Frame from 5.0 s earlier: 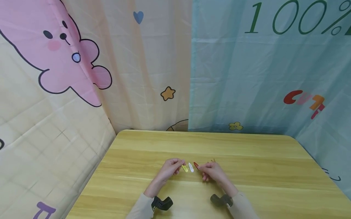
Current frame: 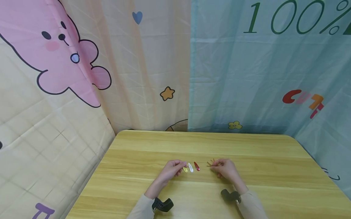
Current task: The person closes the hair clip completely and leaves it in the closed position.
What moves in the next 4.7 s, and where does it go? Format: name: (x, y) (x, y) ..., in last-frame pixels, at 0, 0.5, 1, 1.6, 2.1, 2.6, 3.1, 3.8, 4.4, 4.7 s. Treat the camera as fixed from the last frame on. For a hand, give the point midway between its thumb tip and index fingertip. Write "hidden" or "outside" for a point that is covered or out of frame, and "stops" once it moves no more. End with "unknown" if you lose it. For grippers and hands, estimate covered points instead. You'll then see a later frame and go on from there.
orange-red snap hair clip: (211, 165) (210, 166) (209, 165) (208, 162) (206, 162) (203, 163) (199, 168) (196, 171) stops
left hand: (185, 166) (185, 166) (186, 166) (187, 169) (190, 170) (191, 171) (190, 170) (192, 173) stops
right hand: (211, 169) (211, 169) (210, 168) (209, 165) (207, 165) (204, 167) (200, 171) (197, 174) stops

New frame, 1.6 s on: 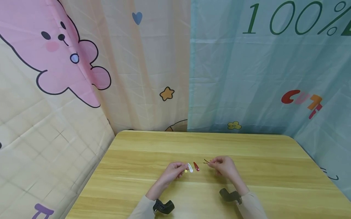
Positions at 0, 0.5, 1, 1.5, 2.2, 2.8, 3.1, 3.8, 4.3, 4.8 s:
orange-red snap hair clip: (208, 162) (206, 162) (202, 163) (199, 168) (195, 171) stops
left hand: (186, 169) (189, 170) (190, 171) (190, 170) (192, 173) (192, 174) (192, 173) (191, 174) (192, 173) (191, 171)
right hand: (209, 165) (206, 165) (204, 167) (199, 171) (196, 174) (196, 173) (195, 173) (196, 170) stops

